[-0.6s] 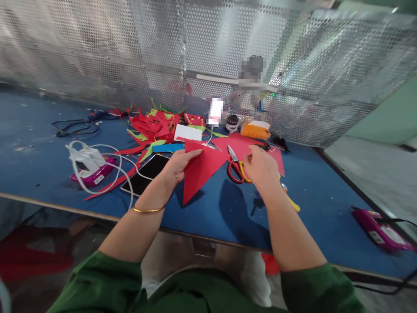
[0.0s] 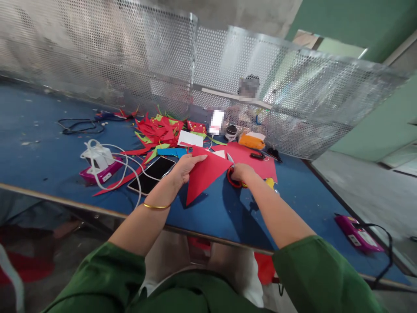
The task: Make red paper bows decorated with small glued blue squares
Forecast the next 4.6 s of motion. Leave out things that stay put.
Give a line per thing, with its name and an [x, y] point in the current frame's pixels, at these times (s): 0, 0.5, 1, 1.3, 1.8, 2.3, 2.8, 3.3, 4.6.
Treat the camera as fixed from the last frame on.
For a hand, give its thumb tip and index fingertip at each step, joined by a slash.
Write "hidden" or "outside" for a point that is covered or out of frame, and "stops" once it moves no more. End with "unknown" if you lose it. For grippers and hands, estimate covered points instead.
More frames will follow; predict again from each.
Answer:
red paper triangle: [205, 171] [204, 173] [209, 177] [208, 178] [209, 178] [214, 173] [215, 171] [216, 171] [206, 168]
scissors with red and yellow handles: [245, 162] [251, 157] [243, 165] [242, 167] [245, 165] [250, 166] [251, 164] [255, 168] [259, 170]
left hand: [209, 157]/[207, 157] [209, 155]/[208, 156] [216, 162]/[213, 162] [212, 154]/[210, 159] [202, 148]/[205, 154] [203, 145]/[206, 157] [220, 159]/[216, 160] [221, 159]/[218, 157] [211, 160]/[207, 155]

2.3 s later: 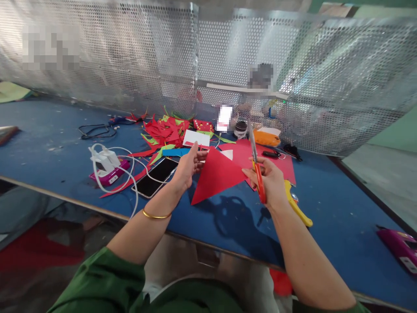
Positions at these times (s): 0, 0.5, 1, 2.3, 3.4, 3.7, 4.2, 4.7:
red paper triangle: [217, 176] [218, 173] [218, 174] [208, 169] [211, 176] stops
scissors with red and yellow handles: [257, 169] [255, 167] [257, 172] [265, 180] [273, 213] [272, 215] [272, 218] [270, 219]
left hand: [204, 144]/[209, 157] [223, 159]/[219, 160] [223, 161]/[220, 157] [213, 162]/[209, 156] [216, 169]/[214, 165] stops
right hand: [240, 169]/[250, 161] [239, 170]/[250, 160] [248, 163]/[245, 168] [262, 181]/[249, 171] [282, 222]/[251, 207] [281, 224]/[251, 210] [273, 225]/[250, 214] [269, 229]/[251, 220]

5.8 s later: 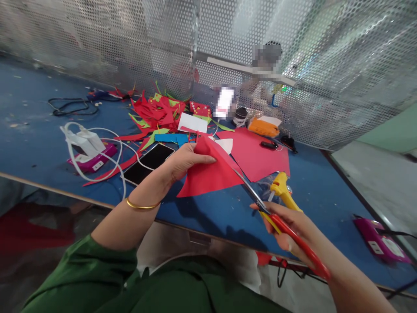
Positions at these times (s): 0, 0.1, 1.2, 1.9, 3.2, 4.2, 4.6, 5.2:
red paper triangle: [208, 171] [209, 172] [211, 176] [211, 178] [211, 182] [210, 186] [205, 176] [208, 181]
scissors with red and yellow handles: [268, 214] [268, 214] [266, 213] [263, 214] [260, 213] [257, 212] stops
left hand: [218, 161]/[215, 155] [219, 162]/[216, 155] [221, 167]/[219, 161] [222, 164]/[220, 158] [223, 167]/[222, 162] [225, 173]/[225, 168] [225, 168]/[223, 165] [225, 169]/[224, 164]
right hand: [276, 238]/[253, 215] [270, 232]/[252, 213] [260, 230]/[247, 212] [282, 247]/[249, 218] [268, 239]/[243, 211] [251, 226]/[240, 209] [251, 226]/[240, 206] [266, 244]/[240, 205]

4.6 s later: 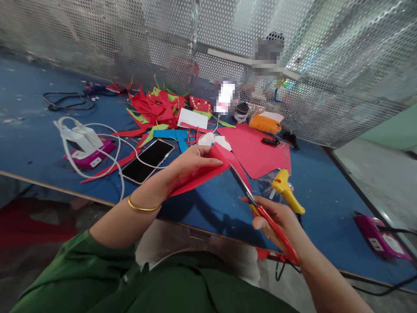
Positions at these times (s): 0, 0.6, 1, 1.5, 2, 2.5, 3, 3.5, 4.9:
red paper triangle: [205, 173] [208, 178] [210, 184] [212, 189] [213, 192] [213, 193] [214, 194] [215, 192] [199, 154]
scissors with red and yellow handles: [257, 208] [256, 209] [255, 210] [253, 207] [254, 206] [253, 207] [251, 204] [252, 204] [241, 219]
left hand: [226, 165]/[224, 162] [226, 167]/[224, 161] [228, 173]/[227, 167] [227, 175]/[230, 168] [230, 172]/[229, 167] [228, 164]/[223, 164] [229, 168]/[227, 166] [229, 165]/[228, 164] [193, 123]/[191, 123]
right hand: [252, 224]/[241, 203] [268, 243]/[241, 202] [259, 237]/[240, 206] [243, 219]/[239, 205] [243, 214]/[239, 202] [252, 227]/[241, 205] [246, 217]/[238, 200] [245, 213]/[238, 202] [244, 222]/[241, 207]

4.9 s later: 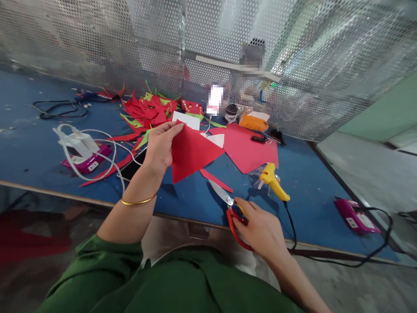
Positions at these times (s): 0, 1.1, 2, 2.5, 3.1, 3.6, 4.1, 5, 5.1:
red paper triangle: [192, 152] [257, 155] [258, 152] [240, 161] [195, 164] [190, 165] [204, 191] stops
scissors with red and yellow handles: [234, 209] [228, 198] [228, 198] [228, 198] [222, 196] [234, 178] [235, 174] stops
thin red paper strip: [217, 181] [218, 184] [175, 150] [155, 134] stops
left hand: [185, 124]/[182, 125] [221, 179]/[222, 176] [169, 123]/[168, 124] [227, 157]/[220, 151] [192, 165]/[188, 165] [184, 167]/[182, 167] [186, 193]/[197, 189] [201, 184]/[197, 187] [200, 184]/[196, 189]
right hand: [236, 211]/[234, 198] [268, 157]/[268, 156] [271, 156]/[267, 156] [250, 158]/[248, 166] [235, 207]/[228, 189] [238, 189]/[241, 178] [224, 199]/[208, 192] [217, 191]/[222, 178] [217, 191]/[223, 178]

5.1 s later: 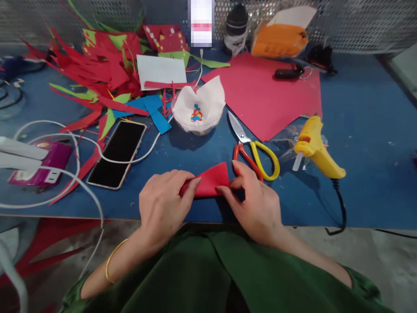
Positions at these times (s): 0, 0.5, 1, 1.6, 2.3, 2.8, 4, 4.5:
red paper triangle: [206, 183] [209, 181] [209, 180] [208, 181] [210, 179] [200, 182] [198, 187] [197, 188]
left hand: [197, 178]/[194, 183] [198, 176]/[196, 181] [197, 175]/[196, 180] [197, 175]/[195, 182] [204, 186]/[211, 174] [227, 221]/[222, 188] [186, 222]/[190, 200] [151, 219]/[151, 204]
right hand: [224, 183]/[230, 162] [222, 182]/[232, 164] [223, 178]/[233, 161] [223, 179]/[225, 169] [225, 183]/[223, 170] [232, 184]/[224, 170] [232, 211]/[224, 190] [224, 200]/[216, 188]

